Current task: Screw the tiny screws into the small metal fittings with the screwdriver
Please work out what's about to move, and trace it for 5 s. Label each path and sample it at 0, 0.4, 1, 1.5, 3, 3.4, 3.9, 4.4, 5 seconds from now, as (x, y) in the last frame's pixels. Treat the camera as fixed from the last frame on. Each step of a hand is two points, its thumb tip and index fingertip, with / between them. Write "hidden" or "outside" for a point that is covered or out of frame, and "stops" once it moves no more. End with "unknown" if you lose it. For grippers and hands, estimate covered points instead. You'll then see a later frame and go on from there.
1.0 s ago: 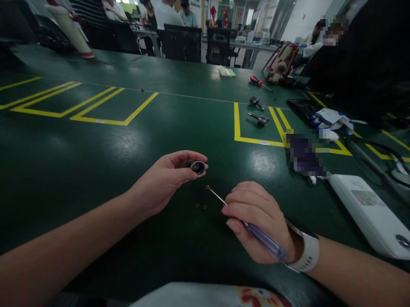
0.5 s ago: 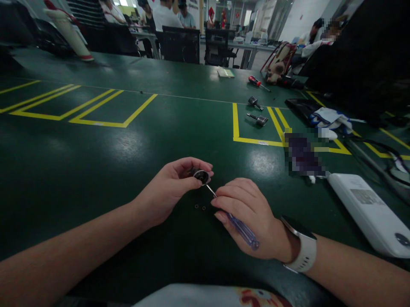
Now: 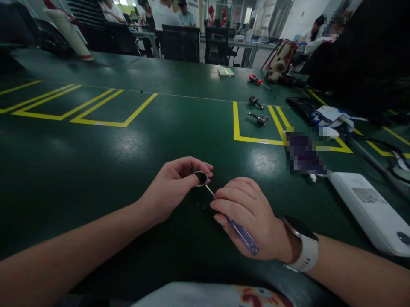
round metal fitting: (200, 178) (200, 179) (194, 166) (197, 167) (197, 170) (198, 168) (200, 167) (205, 175) (202, 179)
purple-handled screwdriver: (234, 225) (232, 226) (245, 217) (244, 216) (249, 226) (232, 224) (239, 220) (242, 216) (239, 220)
tiny metal ring: (197, 206) (197, 206) (197, 206) (197, 206) (197, 206) (197, 206) (206, 205) hidden hidden
left hand: (208, 177)/(209, 174) (207, 178)/(209, 175) (202, 169)/(204, 160) (207, 173)/(203, 158) (204, 169)/(202, 159) (205, 173)/(203, 159) (205, 170)/(203, 158) (209, 178)/(213, 165) (206, 177)/(211, 170)
right hand: (218, 218)/(212, 210) (217, 219)/(210, 211) (227, 217)/(223, 227) (227, 215)/(229, 228) (227, 224)/(220, 225) (214, 227)/(210, 228) (222, 222)/(221, 228) (224, 209)/(216, 205) (221, 211)/(213, 208)

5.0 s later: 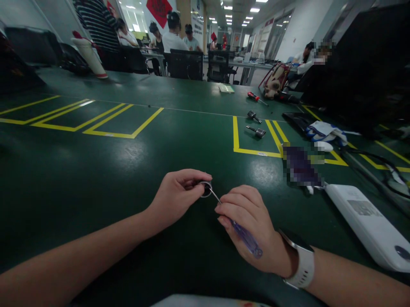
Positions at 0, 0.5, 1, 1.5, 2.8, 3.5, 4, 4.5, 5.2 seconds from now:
round metal fitting: (205, 188) (205, 154) (206, 148) (206, 154) stops
purple-handled screwdriver: (238, 228) (241, 181) (235, 160) (229, 165) (233, 162) stops
left hand: (209, 187)/(213, 180) (209, 162)/(211, 148) (214, 156)/(211, 149) (216, 157)/(208, 157) stops
right hand: (222, 219)/(215, 216) (227, 181)/(222, 176) (224, 157)/(220, 157) (222, 165)/(218, 165) (229, 159)/(224, 163) (230, 158)/(224, 164) (234, 155)/(230, 159) (235, 154)/(230, 159) (238, 156)/(234, 160)

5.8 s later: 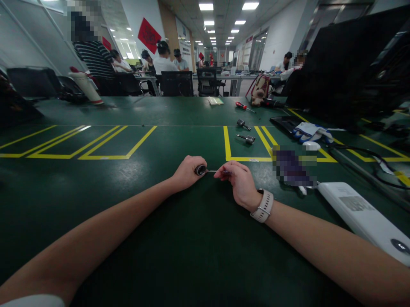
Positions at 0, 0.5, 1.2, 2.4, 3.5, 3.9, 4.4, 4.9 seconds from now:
left hand: (206, 171)/(203, 172) (208, 171)/(203, 172) (204, 167)/(201, 164) (205, 166)/(201, 168) stops

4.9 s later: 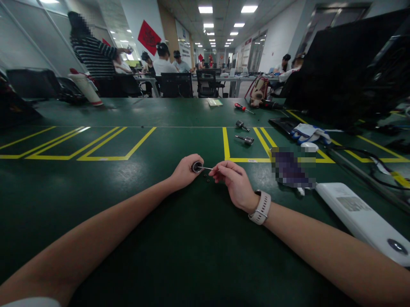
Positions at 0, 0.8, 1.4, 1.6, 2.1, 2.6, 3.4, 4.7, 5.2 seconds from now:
round metal fitting: (197, 167) (196, 167) (198, 170) (198, 171) (199, 171) (197, 168) (197, 167) (186, 171) (204, 195)
purple-handled screwdriver: (220, 171) (220, 171) (219, 171) (219, 172) (221, 172) (224, 173) (228, 171) (267, 210) (267, 215)
left hand: (202, 168)/(201, 169) (206, 169)/(201, 170) (207, 171)/(203, 173) (207, 172)/(203, 174) (205, 171)/(202, 174) (201, 169)/(200, 170) (203, 169)/(201, 169) (200, 176)/(196, 163) (210, 202)/(210, 183)
right hand: (219, 167)/(215, 171) (219, 167)/(214, 171) (218, 167)/(216, 171) (219, 167)/(215, 170) (221, 167)/(218, 171) (225, 168)/(222, 172) (223, 166)/(219, 172) (256, 213)/(244, 209) (255, 205)/(254, 223)

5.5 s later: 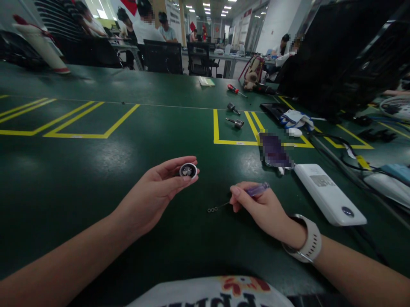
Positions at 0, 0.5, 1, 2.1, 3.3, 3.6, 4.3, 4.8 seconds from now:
round metal fitting: (188, 171) (186, 170) (192, 179) (186, 179) (189, 176) (195, 183) (193, 188) (191, 180)
purple-handled screwdriver: (247, 194) (246, 193) (232, 214) (243, 185) (248, 217) (234, 222) (234, 220) (238, 189)
left hand: (192, 177)/(195, 160) (190, 176)/(192, 160) (194, 186)/(199, 168) (194, 177)/(195, 172) (195, 178)/(196, 165) (200, 186)/(203, 172) (200, 185)/(203, 180) (197, 181)/(200, 170)
right hand: (231, 190)/(232, 206) (228, 186)/(230, 206) (215, 215)/(210, 211) (232, 179)/(234, 193) (230, 211)/(228, 217) (218, 217)/(213, 216) (217, 219)/(210, 218) (223, 182)/(226, 196)

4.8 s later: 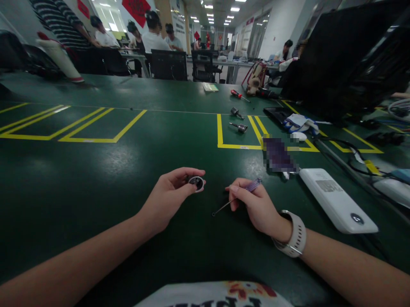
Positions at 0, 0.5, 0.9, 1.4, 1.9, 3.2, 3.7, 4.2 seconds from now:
round metal fitting: (197, 183) (194, 176) (191, 158) (189, 155) (189, 157) stops
purple-handled screwdriver: (243, 193) (237, 220) (231, 176) (217, 168) (220, 167) (218, 162) (221, 167) (216, 168)
left hand: (203, 184)/(205, 174) (200, 180)/(196, 167) (195, 160)/(192, 151) (193, 158)/(191, 150) (192, 160)/(191, 151) stops
right hand: (228, 186)/(231, 199) (220, 222)/(221, 229) (217, 173)/(214, 177) (206, 165)/(205, 171) (206, 162)/(209, 174) (206, 166)/(205, 171) (210, 173)/(202, 180) (203, 171)/(199, 179)

